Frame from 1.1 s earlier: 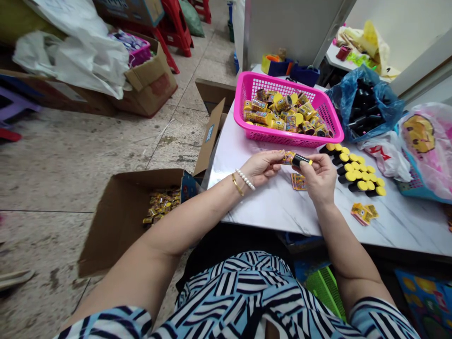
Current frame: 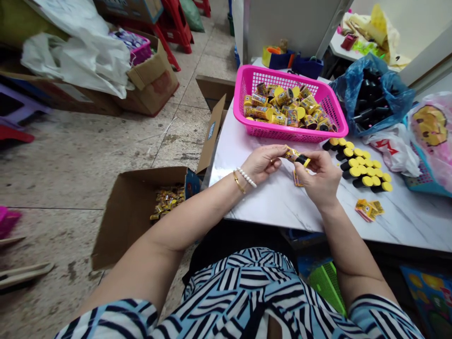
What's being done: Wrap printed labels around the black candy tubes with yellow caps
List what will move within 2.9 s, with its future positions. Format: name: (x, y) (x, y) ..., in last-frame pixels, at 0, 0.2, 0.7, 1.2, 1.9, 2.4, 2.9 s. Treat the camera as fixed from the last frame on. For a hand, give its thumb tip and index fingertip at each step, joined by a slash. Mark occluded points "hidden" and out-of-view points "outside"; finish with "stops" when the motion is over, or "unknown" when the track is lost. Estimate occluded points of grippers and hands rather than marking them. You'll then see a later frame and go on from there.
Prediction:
black candy tube with yellow cap: (301, 158) (311, 158) (302, 161) (293, 163) (295, 163) (298, 156) (294, 163)
left hand: (290, 149)/(289, 151) (290, 148)/(286, 142) (298, 167)/(296, 159) (297, 165)/(295, 157) (299, 154)/(289, 162) (294, 151)/(291, 152) (297, 153)/(295, 156)
right hand: (297, 164)/(305, 156) (305, 163)/(314, 155) (306, 171)/(308, 156) (299, 171)/(301, 159) (295, 171)/(300, 157) (298, 166)/(302, 151) (296, 167)/(297, 157)

